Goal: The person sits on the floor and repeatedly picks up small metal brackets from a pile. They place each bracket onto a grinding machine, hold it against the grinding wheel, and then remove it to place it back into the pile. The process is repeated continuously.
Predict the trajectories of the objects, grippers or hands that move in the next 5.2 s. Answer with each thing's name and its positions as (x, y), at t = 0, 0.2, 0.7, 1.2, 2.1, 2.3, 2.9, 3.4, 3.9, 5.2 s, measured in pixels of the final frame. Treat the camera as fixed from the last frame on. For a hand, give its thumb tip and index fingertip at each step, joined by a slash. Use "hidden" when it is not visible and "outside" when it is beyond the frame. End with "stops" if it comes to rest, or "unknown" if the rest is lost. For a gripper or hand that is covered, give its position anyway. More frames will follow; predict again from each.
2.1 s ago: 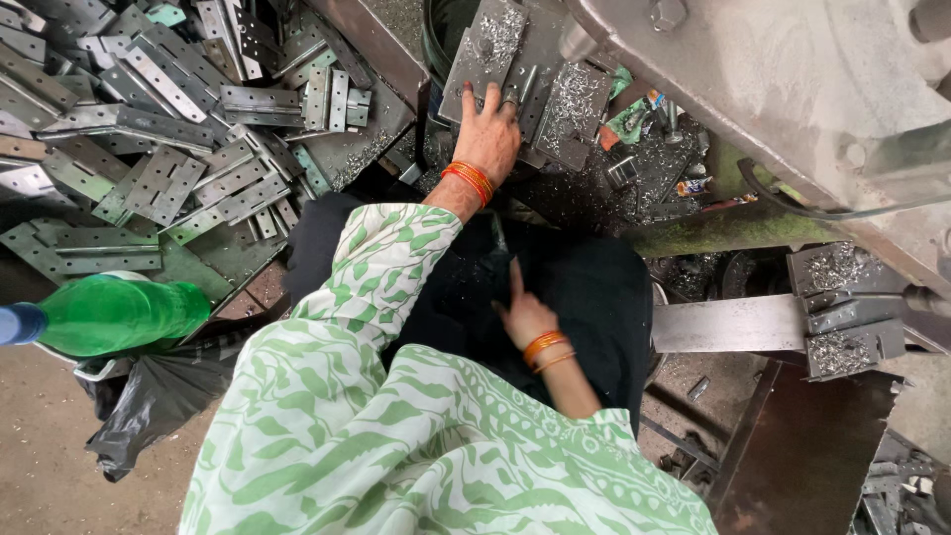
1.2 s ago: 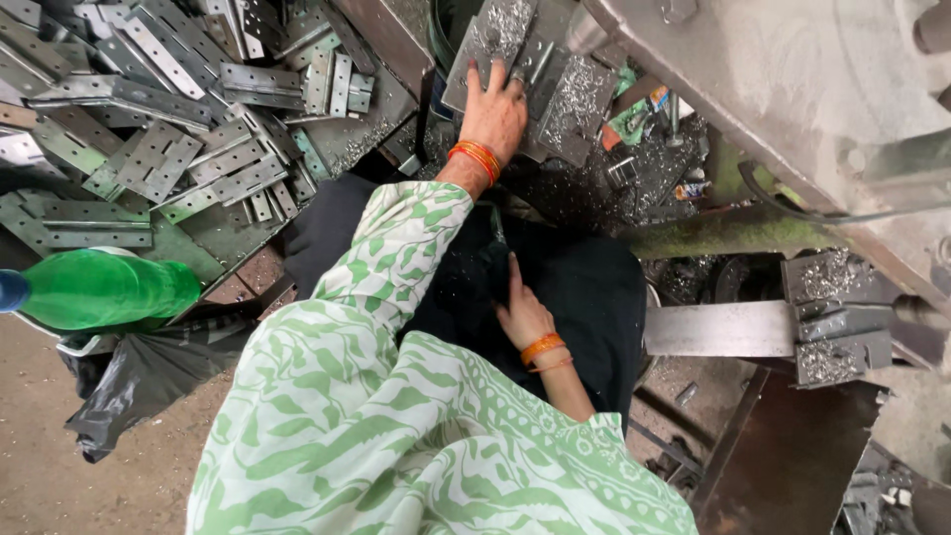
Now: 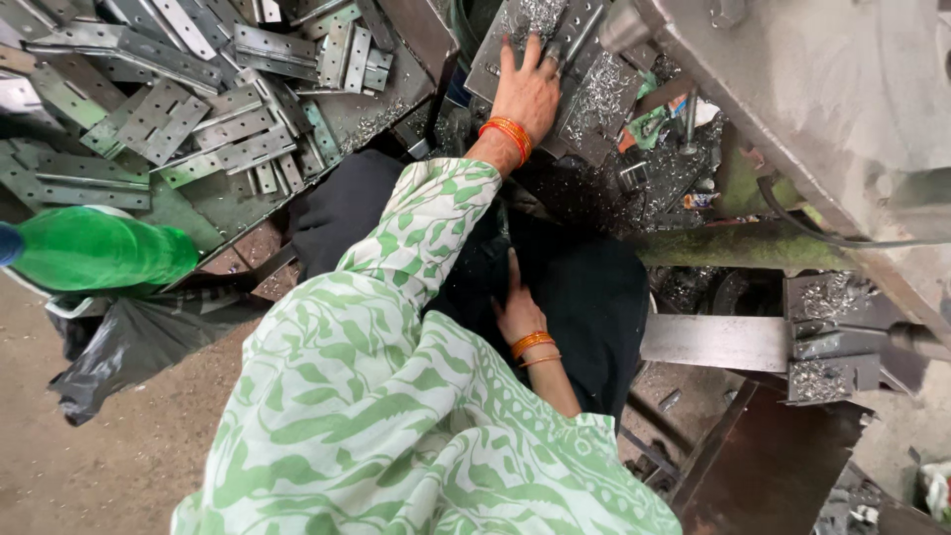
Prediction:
cloth-wrapped lever handle: (501, 267) (507, 266) (538, 251) (542, 251) (536, 255) (540, 258) (546, 244) (546, 224) (522, 241) (515, 246)
perforated steel hinge: (582, 36) (586, 36) (596, 20) (596, 20) (596, 20) (596, 20) (596, 20) (596, 20) (596, 20) hidden
perforated steel hinge: hidden hidden hidden (314, 77) (340, 87) (479, 56) (547, 78) (551, 63) (551, 55) (560, 39)
left hand: (546, 94)/(545, 76) (550, 91)/(557, 65) (346, 131)/(338, 98) (323, 122)/(330, 102) (337, 93)/(338, 55) (472, 70)/(487, 12) (529, 118)/(527, 101) (536, 99)/(531, 95) (529, 99)/(524, 89) (530, 80)/(530, 66)
right hand: (491, 299)/(516, 248) (498, 296)/(521, 246) (549, 274)/(552, 242) (553, 274)/(557, 243) (532, 278)/(536, 246) (531, 281)/(537, 249) (532, 264)/(546, 227) (539, 243)/(556, 209) (512, 265)/(539, 239) (503, 275)/(529, 245)

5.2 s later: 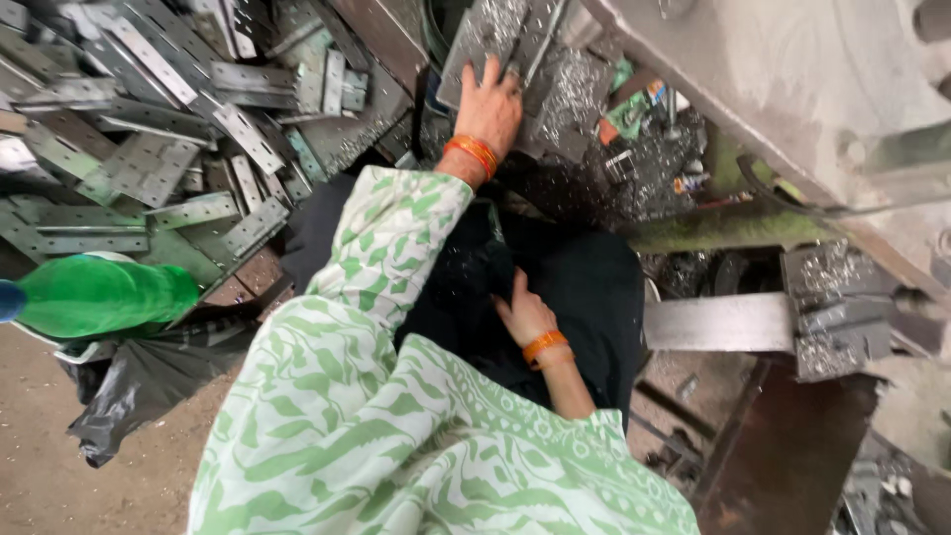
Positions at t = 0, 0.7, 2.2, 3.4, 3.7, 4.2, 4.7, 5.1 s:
cloth-wrapped lever handle: (502, 270) (505, 266) (521, 255) (527, 265) (527, 265) (494, 278) (498, 276) (508, 262)
perforated steel hinge: (536, 62) (545, 51) (526, 108) (523, 114) (518, 92) (524, 86) (527, 74) (527, 69)
left hand: (510, 104)/(509, 90) (512, 107)/(516, 87) (497, 147)/(493, 133) (512, 139)/(505, 113) (496, 138)/(496, 123) (498, 133)/(496, 121) (510, 120)/(507, 111) (507, 112)/(506, 101)
right hand: (494, 298)/(519, 267) (497, 297)/(526, 265) (511, 269)/(535, 237) (530, 171)/(532, 137) (519, 209)/(531, 172) (482, 295)/(511, 272) (491, 302)/(518, 260) (500, 291)/(525, 243)

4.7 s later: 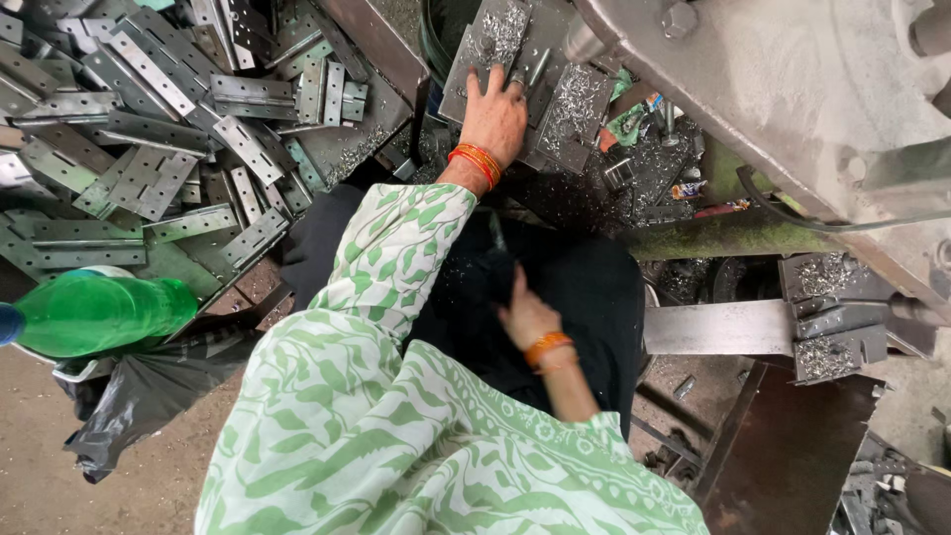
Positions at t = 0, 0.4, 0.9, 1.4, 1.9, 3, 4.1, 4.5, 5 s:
cloth-wrapped lever handle: (502, 273) (513, 260) (503, 269) (501, 272) (529, 272) (523, 271) (522, 252) (510, 262) (499, 279)
perforated steel hinge: (536, 71) (536, 66) (544, 55) (550, 44) (550, 33) stops
perforated steel hinge: hidden hidden hidden hidden hidden (498, 106) (517, 98) (523, 75) (523, 68)
left hand: (513, 116)/(510, 107) (510, 108)/(509, 97) (511, 109)/(512, 91) (519, 101)/(519, 85) (420, 84)/(411, 55) (479, 118)/(502, 96) (499, 138)/(499, 122) (503, 125)/(501, 112) (509, 138)/(504, 126)
right hand: (496, 299)/(522, 257) (505, 288)/(530, 240) (495, 297)/(521, 251) (487, 298)/(514, 256) (533, 289)/(542, 256) (519, 285)/(529, 254) (522, 269)/(535, 231) (505, 288)/(528, 250) (497, 310)/(518, 281)

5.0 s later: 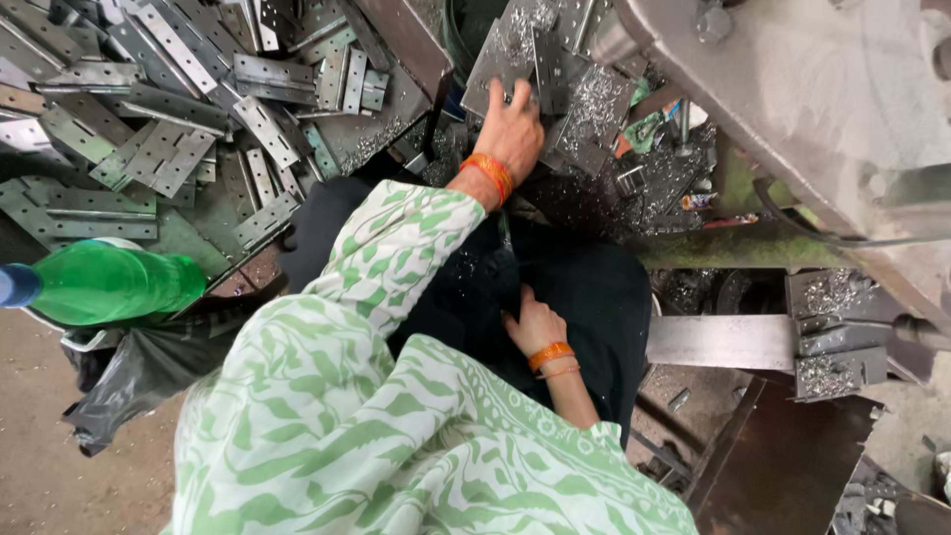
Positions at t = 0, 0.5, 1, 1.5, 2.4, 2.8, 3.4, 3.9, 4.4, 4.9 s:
cloth-wrapped lever handle: (508, 282) (522, 267) (524, 268) (527, 266) (551, 253) (516, 278) (510, 281) (545, 248) (525, 261) (516, 277)
perforated steel hinge: (545, 74) (533, 74) (534, 73) (566, 99) (557, 84) (561, 79) (570, 65) (560, 72) (563, 54) (573, 58)
left hand: (527, 142)/(523, 131) (528, 81)/(518, 46) (515, 80)/(531, 40) (538, 131)/(587, 103) (538, 128)/(532, 118) (539, 125)/(534, 117) (550, 98)/(549, 67) (541, 122)/(532, 110) (536, 111)/(530, 97) (538, 117)/(540, 93)
right hand: (505, 313)/(527, 285) (516, 297)/(538, 272) (518, 299)/(540, 274) (521, 298)/(543, 271) (539, 265)/(566, 245) (505, 308)/(531, 279) (496, 301)/(522, 282) (533, 260)/(559, 252) (515, 284)/(540, 267) (504, 294)/(528, 271)

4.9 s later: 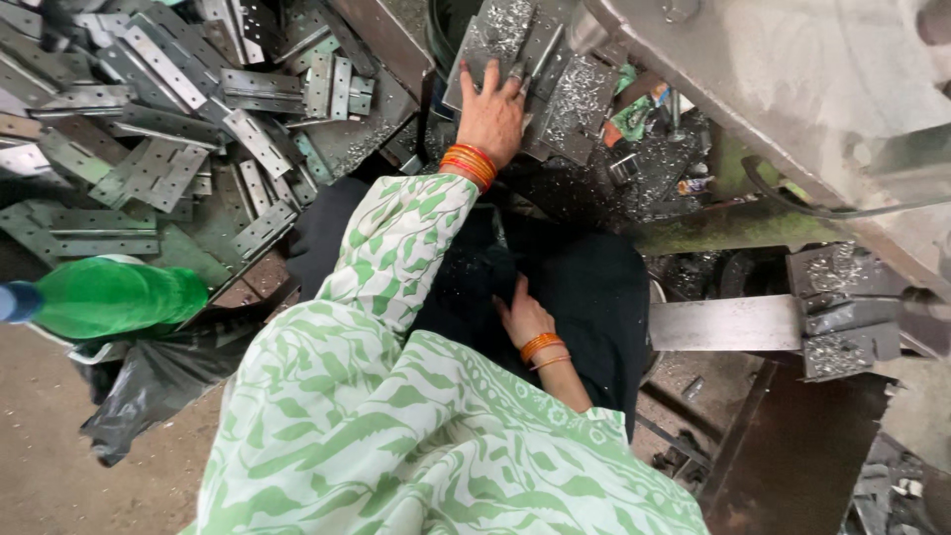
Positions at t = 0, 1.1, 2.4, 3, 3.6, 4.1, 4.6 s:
cloth-wrapped lever handle: (504, 275) (509, 263) (531, 270) (531, 270) (498, 257) (495, 260) (507, 248)
perforated steel hinge: (545, 56) (526, 50) (553, 140) (537, 111) (523, 94) (528, 89) (536, 84)
left hand: (515, 116)/(516, 93) (512, 107)/(500, 97) (532, 115)/(535, 108) (519, 162)/(513, 137) (510, 139)/(504, 133) (510, 138)/(506, 126) (516, 126)/(512, 117)
right hand: (494, 293)/(518, 269) (501, 287)/(526, 262) (569, 171)/(591, 145) (536, 185)/(543, 163) (491, 280)/(518, 237) (490, 275)/(516, 235) (502, 264)/(526, 227)

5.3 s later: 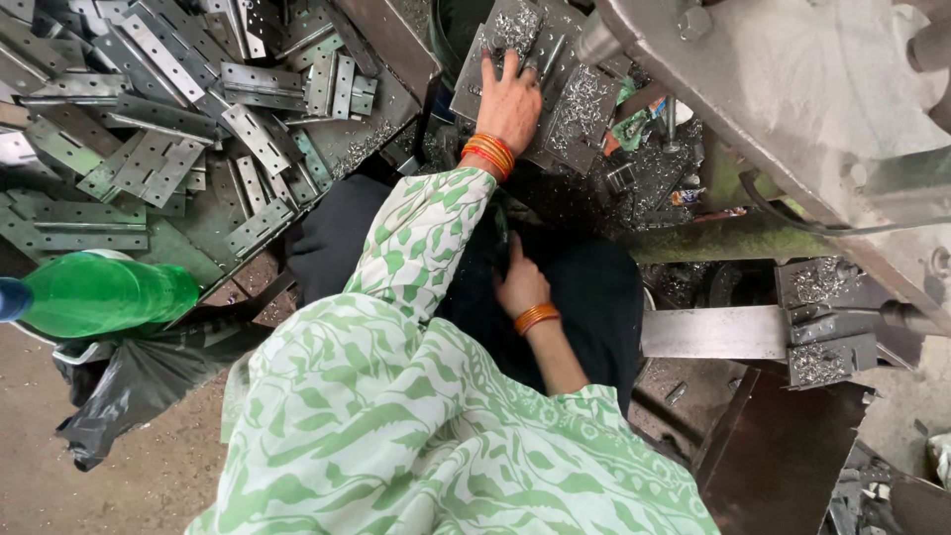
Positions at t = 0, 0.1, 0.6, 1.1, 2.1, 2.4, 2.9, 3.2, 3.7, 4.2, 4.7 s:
cloth-wrapped lever handle: (501, 253) (495, 266) (511, 241) (513, 250) (524, 274) (524, 270) (520, 268) (522, 265) (520, 260) (514, 256) (521, 246)
perforated steel hinge: hidden hidden hidden hidden hidden (282, 202) (333, 152) (501, 105) (527, 114) (534, 110) (535, 94)
left hand: (525, 108)/(522, 100) (526, 103)/(524, 94) (532, 105)/(528, 93) (532, 102)/(534, 67) (311, 225)/(288, 204) (297, 234)/(294, 224) (336, 168)/(309, 141) (484, 145)/(500, 98) (523, 164)/(524, 146) (521, 131)/(517, 122) (524, 126)/(520, 119)
right hand: (492, 270)/(516, 232) (484, 280)/(509, 243) (503, 258)/(525, 217) (507, 271)/(530, 230) (534, 259)/(526, 224) (532, 256)/(523, 220) (525, 260)/(516, 223) (522, 264)/(517, 227) (522, 270)/(519, 234) (505, 268)/(531, 230) (511, 259)/(532, 236)

